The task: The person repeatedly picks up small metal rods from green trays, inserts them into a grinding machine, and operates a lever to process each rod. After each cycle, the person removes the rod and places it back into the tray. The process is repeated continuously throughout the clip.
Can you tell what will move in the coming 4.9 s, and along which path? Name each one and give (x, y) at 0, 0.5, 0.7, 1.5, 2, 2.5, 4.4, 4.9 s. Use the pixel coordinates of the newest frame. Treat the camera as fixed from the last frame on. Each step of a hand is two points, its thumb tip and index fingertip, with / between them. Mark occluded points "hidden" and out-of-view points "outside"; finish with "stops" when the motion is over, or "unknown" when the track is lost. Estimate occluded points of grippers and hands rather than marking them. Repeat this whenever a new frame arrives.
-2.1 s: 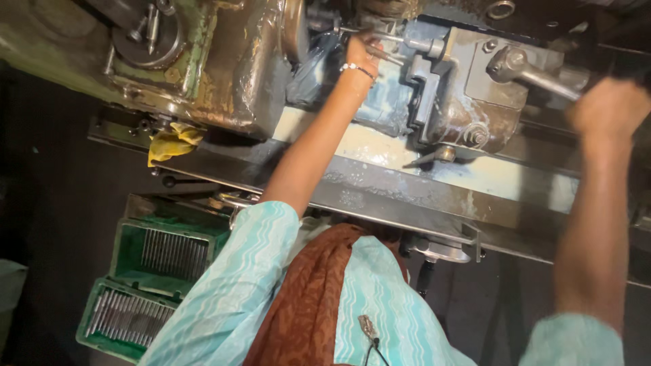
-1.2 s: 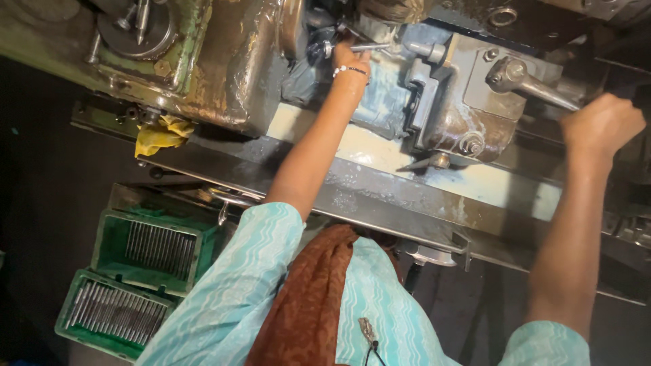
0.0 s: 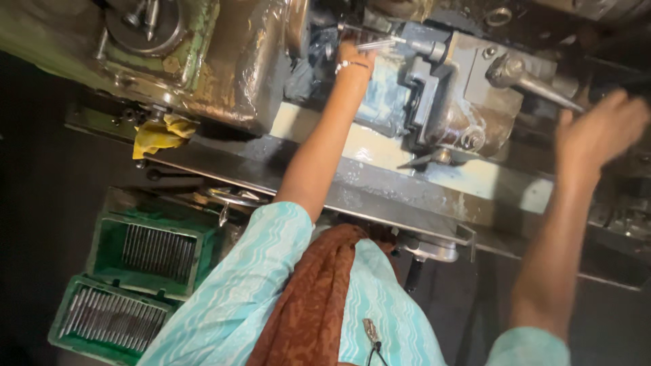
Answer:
steel rod: (370, 46) (337, 63) (305, 37) (209, 227) (215, 252) (209, 234) hidden hidden
chrome feed handwheel with black handle: (425, 248) (419, 249) (416, 247) (404, 259) stops
round steel clamp collar: (330, 51) (316, 34) (305, 16) (218, 235) (237, 264) (220, 223) (321, 263) (269, 221)
left hand: (362, 40)/(356, 34) (328, 23)/(337, 34) (312, 38)/(309, 36) (233, 225)/(230, 230) (242, 253)/(236, 256) (205, 221)/(222, 229) unknown
right hand: (576, 121)/(607, 113) (465, 240)/(470, 243) (441, 212)/(451, 208) (258, 215)/(253, 227) (260, 240)/(271, 245) (226, 229)/(228, 229) (343, 257)/(345, 253) (288, 225)/(290, 221)

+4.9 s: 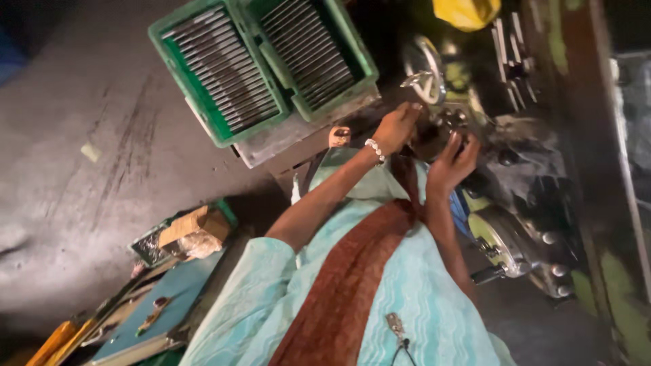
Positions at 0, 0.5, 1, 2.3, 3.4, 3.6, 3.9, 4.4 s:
steel rod: (415, 110) (440, 134) (441, 164) (448, 148) (468, 150) (454, 144) (422, 146) (410, 146)
round steel clamp collar: (455, 122) (459, 135) (444, 163) (455, 142) (476, 142) (459, 137) (425, 139) (413, 139)
small steel key wrench: hidden hidden (455, 172) (471, 164) (514, 168) (501, 169) (462, 161) (443, 153)
left hand: (411, 114)/(412, 116) (442, 125)/(448, 127) (443, 171)/(445, 151) (453, 138)/(442, 164) (504, 174)/(487, 145) (487, 166)/(468, 154) (451, 157)/(427, 165) (428, 146)/(427, 153)
right hand: (455, 139)/(458, 137) (468, 152)/(471, 148) (465, 181)/(457, 179) (480, 177)/(486, 176) (517, 173)/(530, 166) (506, 167)/(518, 171) (460, 159)/(480, 166) (444, 150)/(459, 157)

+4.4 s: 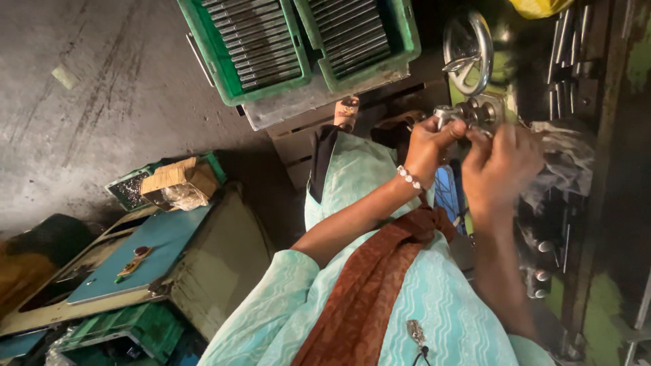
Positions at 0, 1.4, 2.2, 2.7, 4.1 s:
steel rod: (439, 121) (548, 129) outside outside outside
round steel clamp collar: (444, 114) (572, 128) outside outside hidden
left hand: (459, 123)/(456, 130) (584, 159)/(534, 151) outside outside outside
right hand: (478, 127)/(493, 137) (600, 182)/(584, 177) outside outside outside

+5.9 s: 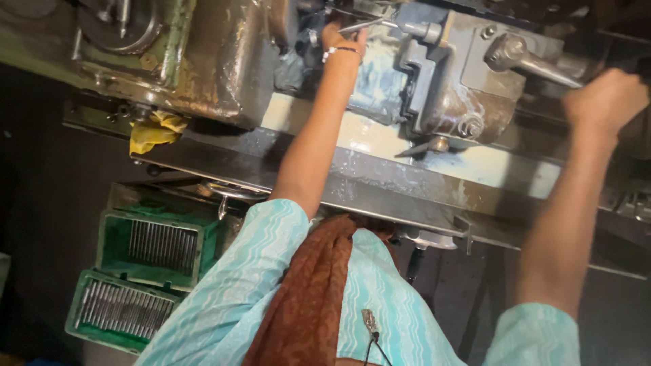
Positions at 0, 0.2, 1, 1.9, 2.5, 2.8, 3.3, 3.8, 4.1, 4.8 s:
steel rod: (358, 26) (357, 19) (333, 58) (215, 247) (232, 276) (254, 261) (208, 261) (219, 281) (254, 261) (272, 253)
steel lever with black knob: (549, 71) (540, 75) (564, 62) hidden hidden hidden hidden hidden hidden hidden
round steel clamp collar: (314, 38) hidden hidden (201, 208) (230, 238) (227, 222) (202, 221) (217, 248) (255, 238) (272, 241)
metal snap gauge: (464, 232) (464, 232) (464, 232) (515, 207) (304, 262) (327, 239) (356, 238) (291, 256) (306, 255) (318, 255)
left hand: (348, 17)/(347, 12) (342, 7)/(345, 1) (322, 15)/(324, 28) (218, 200)/(237, 203) (245, 216)/(288, 210) (290, 238)/(281, 216) (244, 220)/(249, 215) (245, 239)/(275, 216) (277, 233)/(296, 213) (292, 241)/(284, 223)
right hand: (588, 105)/(595, 101) (575, 113)/(578, 107) (433, 219)/(437, 214) (509, 206)/(520, 201) (307, 256)/(298, 255) (318, 241)/(323, 239) (350, 236)/(342, 234) (296, 250)/(290, 246) (301, 245)/(301, 238) (319, 240)/(307, 237)

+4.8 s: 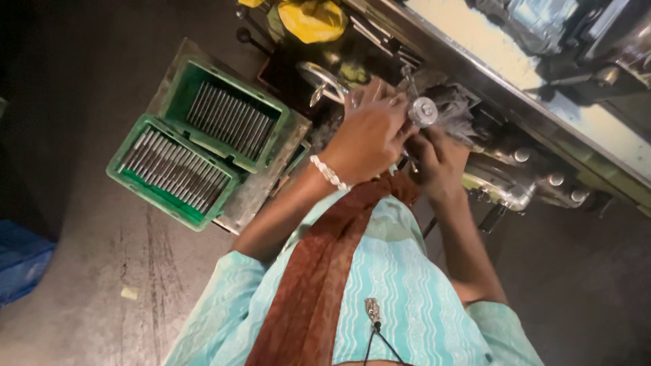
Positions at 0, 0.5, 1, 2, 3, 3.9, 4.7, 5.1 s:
steel rod: (414, 127) (261, 92) (300, 120) (300, 133) (310, 113) (257, 105) hidden hidden
steel rod: hidden hidden hidden hidden hidden hidden (242, 123) (368, 114)
round steel clamp collar: (423, 112) (267, 80) (300, 117) (323, 132) (341, 106) (447, 182) (401, 167) (381, 102)
metal snap gauge: (411, 159) (650, 159) hidden hidden hidden hidden hidden hidden
left hand: (409, 130)/(402, 109) (279, 90)/(261, 84) (317, 104)/(315, 121) (335, 120)/(322, 128) (314, 95)/(325, 114) (272, 110)/(258, 92) (256, 130)/(252, 124) (374, 114)/(377, 111)
right hand: (413, 145)/(416, 134) (645, 163)/outside (420, 130)/(413, 126) (363, 119)/(355, 123) (337, 109)/(344, 105) (449, 180)/(451, 177) (404, 168)/(406, 162) (404, 108)/(406, 106)

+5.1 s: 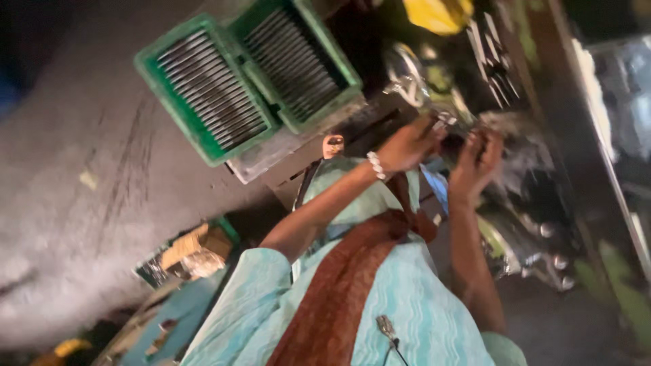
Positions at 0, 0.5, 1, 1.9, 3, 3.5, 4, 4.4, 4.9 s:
steel rod: hidden hidden hidden hidden hidden outside outside (630, 43) outside
steel rod: (435, 127) (494, 169) (517, 178) (577, 171) outside (631, 108) (627, 40) (575, 46) (633, 31)
round steel clamp collar: (455, 122) (504, 168) (528, 174) (592, 165) outside outside outside outside outside
small steel key wrench: hidden (480, 169) (507, 188) (578, 198) outside hidden hidden hidden hidden
left hand: (445, 130)/(443, 127) (496, 175)/(502, 148) (535, 181)/(529, 161) (600, 201)/(578, 168) outside outside outside (633, 7)/(629, 4) (640, 3)/outside
right hand: (475, 138)/(475, 136) (484, 178)/(476, 177) (522, 189)/(513, 195) (565, 204)/(585, 213) outside outside outside outside outside

